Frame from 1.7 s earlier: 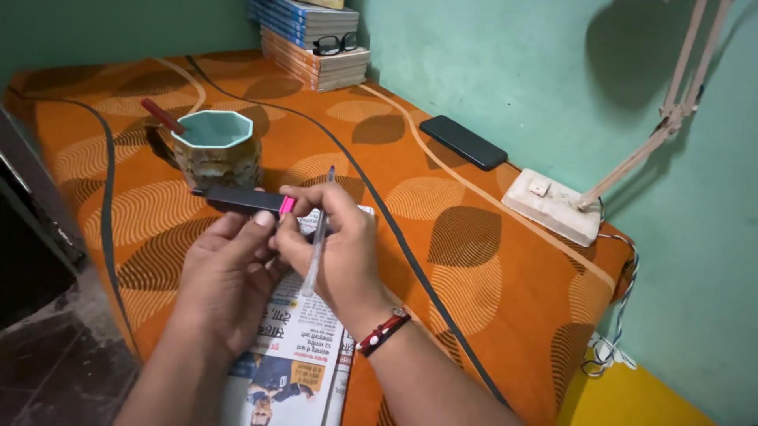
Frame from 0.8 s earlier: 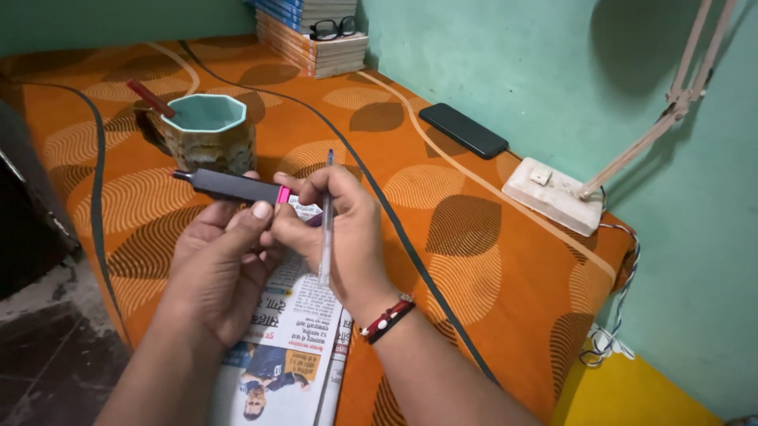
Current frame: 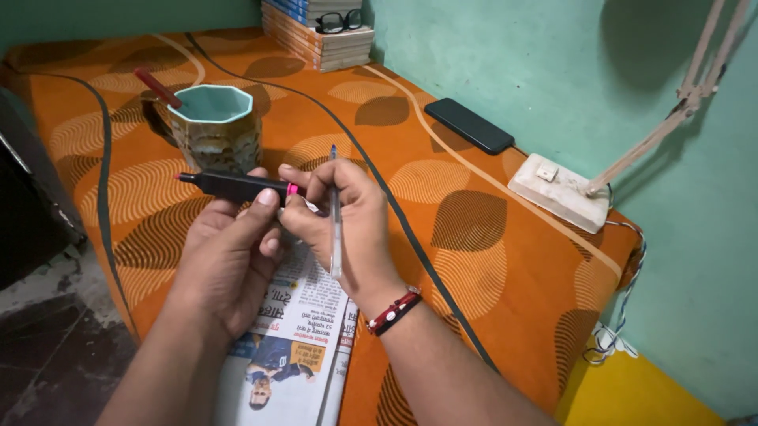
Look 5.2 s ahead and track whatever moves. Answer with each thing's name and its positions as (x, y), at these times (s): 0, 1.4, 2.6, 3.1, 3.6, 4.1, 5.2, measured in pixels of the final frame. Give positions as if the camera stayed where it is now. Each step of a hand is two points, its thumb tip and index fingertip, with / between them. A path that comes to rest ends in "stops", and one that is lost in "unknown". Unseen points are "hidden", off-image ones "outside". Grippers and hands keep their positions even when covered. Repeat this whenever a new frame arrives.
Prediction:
black highlighter with pink end: (239, 186) (202, 196) (212, 197) stops
clear ballpoint pen: (335, 214) (334, 233) (312, 234) (310, 237) (303, 244) (295, 243) (298, 239)
left hand: (267, 193)/(265, 177) (228, 185)/(214, 172) (234, 192)/(217, 179) (232, 185)/(230, 180) (238, 188)/(233, 179) (244, 190)/(222, 175) (226, 184)/(241, 183)
right hand: (287, 205)/(312, 199) (292, 193)/(302, 168) (261, 208)/(274, 205) (257, 213)/(276, 212) (257, 213)/(279, 216) (252, 215)/(275, 219) (250, 213)/(263, 207)

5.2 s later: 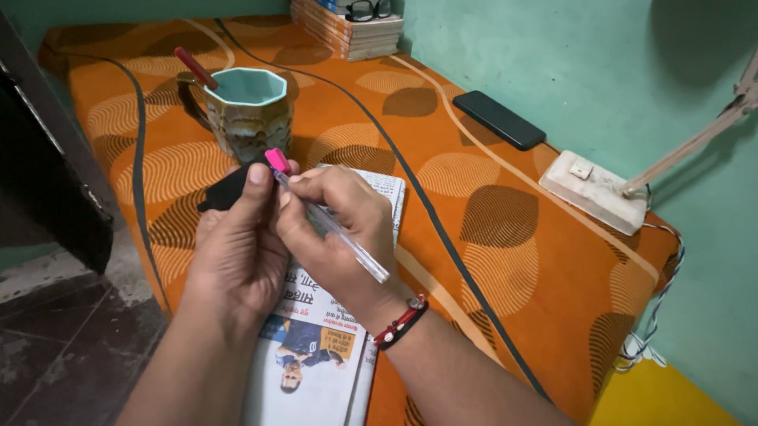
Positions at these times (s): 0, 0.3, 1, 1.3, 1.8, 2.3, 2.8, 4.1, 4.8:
black highlighter with pink end: (242, 182) (243, 183) (246, 181) (248, 182) (242, 182) (250, 180) (236, 183) (256, 166) (259, 168)
clear ballpoint pen: (332, 226) (332, 227) (330, 229) (330, 230) (341, 225) (347, 211) (338, 208) (362, 198) (349, 204)
left hand: (259, 167)/(272, 167) (261, 167)/(279, 169) (259, 166)/(283, 167) (267, 170)/(275, 171) (276, 174)/(263, 170) (289, 175)/(268, 165) (252, 164)/(245, 162) (287, 178)/(265, 151) (284, 175)/(284, 165)
right hand: (284, 197)/(298, 191) (283, 197)/(296, 190) (285, 200)/(295, 189) (287, 198)/(301, 191) (292, 193)/(308, 200) (305, 184)/(314, 186) (288, 179)/(290, 160) (304, 179)/(315, 163) (305, 175)/(312, 158)

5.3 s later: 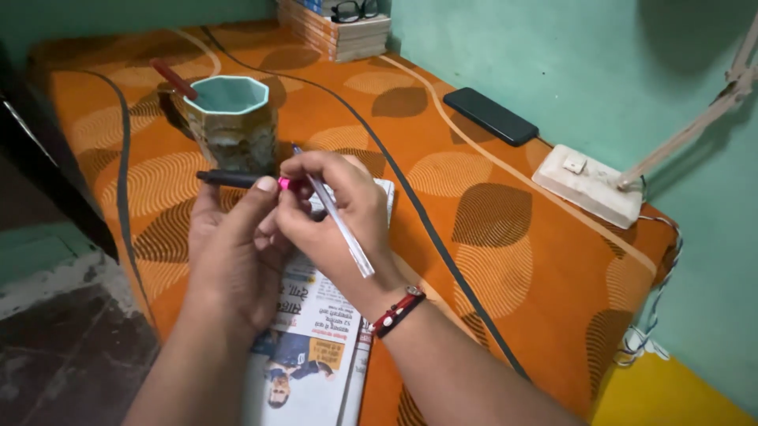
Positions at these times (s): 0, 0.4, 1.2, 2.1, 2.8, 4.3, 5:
black highlighter with pink end: (245, 180) (233, 190) (231, 191) (242, 170) (248, 168) (265, 175) (232, 163)
clear ballpoint pen: (334, 213) (319, 211) (338, 210) (352, 200) (355, 193) (375, 183) (361, 191)
left hand: (265, 180)/(248, 163) (261, 191)/(273, 184) (241, 186)/(254, 169) (256, 171)/(278, 171) (260, 177)/(279, 185) (291, 178)/(300, 188) (260, 166)/(275, 178)
right hand: (282, 192)/(288, 169) (279, 202)/(279, 173) (282, 200)/(282, 176) (299, 182)/(300, 168) (306, 189)/(308, 166) (336, 166)/(334, 162) (312, 184)/(325, 179)

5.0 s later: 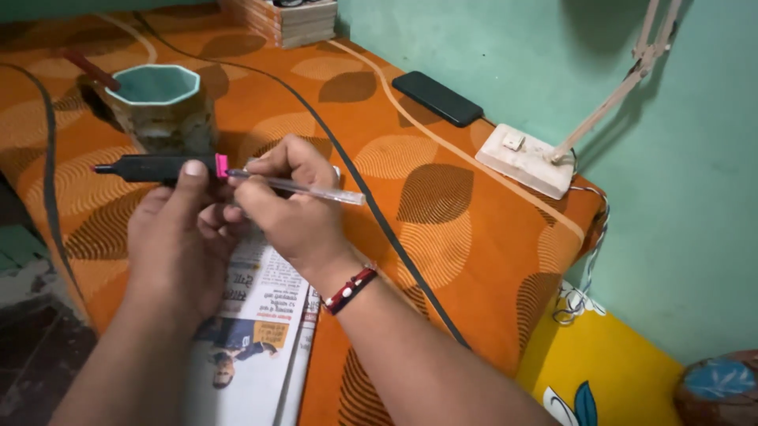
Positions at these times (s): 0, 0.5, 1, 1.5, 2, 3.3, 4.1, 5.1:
black highlighter with pink end: (162, 168) (174, 177) (172, 178) (171, 177) (181, 175) (175, 178) stops
clear ballpoint pen: (296, 187) (293, 196) (288, 205) (281, 214) (285, 211) (281, 216) stops
left hand: (192, 169)/(211, 179) (214, 174)/(229, 188) (214, 176)/(233, 187) (212, 175)/(233, 191) (216, 174)/(234, 188) (217, 176)/(235, 203) (212, 175)/(235, 195) (202, 170)/(219, 187)
right hand: (245, 184)/(258, 178) (246, 185)/(253, 182) (235, 191)/(248, 195) (231, 198)/(249, 199) (238, 189)/(251, 188) (233, 192)/(255, 198) (230, 191)/(251, 194) (227, 192)/(242, 185)

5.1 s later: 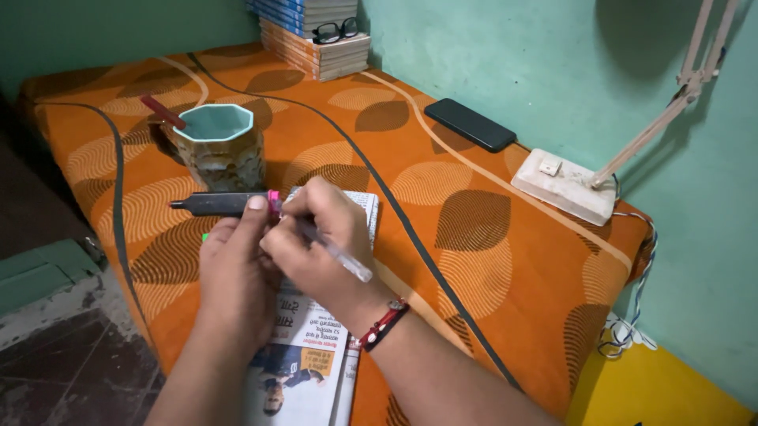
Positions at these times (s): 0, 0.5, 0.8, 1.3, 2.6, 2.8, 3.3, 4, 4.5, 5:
black highlighter with pink end: (226, 205) (237, 202) (238, 205) (265, 211) (259, 218) (262, 225) (256, 218) (260, 225) (268, 226) (261, 221)
clear ballpoint pen: (323, 244) (312, 216) (293, 226) (319, 204) (312, 204) (325, 206) (299, 234) (313, 230) (318, 227) (313, 236)
left hand: (254, 200)/(268, 216) (212, 203)/(265, 206) (208, 203)/(258, 202) (236, 198)/(243, 201) (227, 207)/(223, 194) (231, 204)/(229, 189) (233, 207)/(231, 193) stops
right hand: (279, 222)/(293, 216) (266, 198)/(266, 179) (251, 220)/(256, 198) (268, 203)/(282, 172) (268, 198)/(274, 183) (297, 182)/(284, 173) (268, 224)/(267, 203) (273, 219)/(281, 214) (277, 216)/(288, 211) (272, 223)/(283, 216)

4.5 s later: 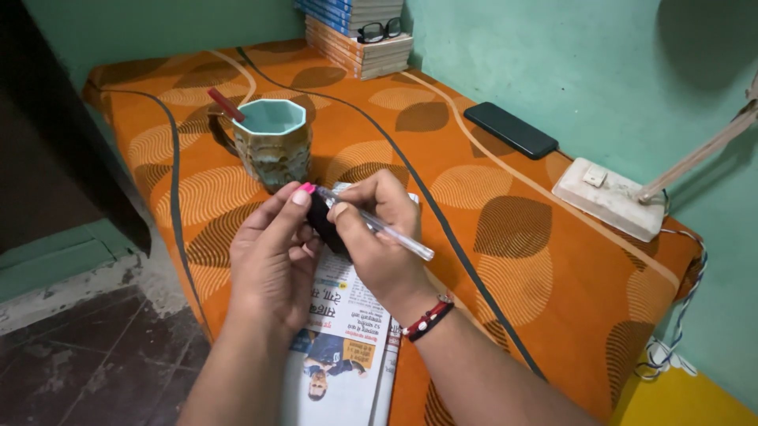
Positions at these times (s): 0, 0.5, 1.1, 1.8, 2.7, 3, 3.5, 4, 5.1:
black highlighter with pink end: (323, 219) (316, 214) (324, 223) (334, 192) (309, 182) (311, 195) (281, 203) (349, 205) (404, 182)
clear ballpoint pen: (374, 222) (369, 231) (372, 213) (386, 194) (384, 201) (367, 209) (406, 196) (398, 204) (401, 286)
left hand: (301, 197)/(298, 186) (298, 197)/(292, 185) (293, 198)/(296, 187) (307, 200)/(299, 197) (274, 199)/(270, 197) (268, 193)/(263, 187) (296, 203)/(268, 188) (346, 201)/(329, 188) (319, 231)/(307, 190)
right hand: (336, 209)/(346, 206) (331, 216)/(341, 210) (337, 206)/(343, 194) (339, 197)/(343, 189) (357, 177)/(355, 164) (333, 194)/(348, 179) (374, 175)/(376, 162) (386, 188)/(384, 183) (381, 183)/(379, 196)

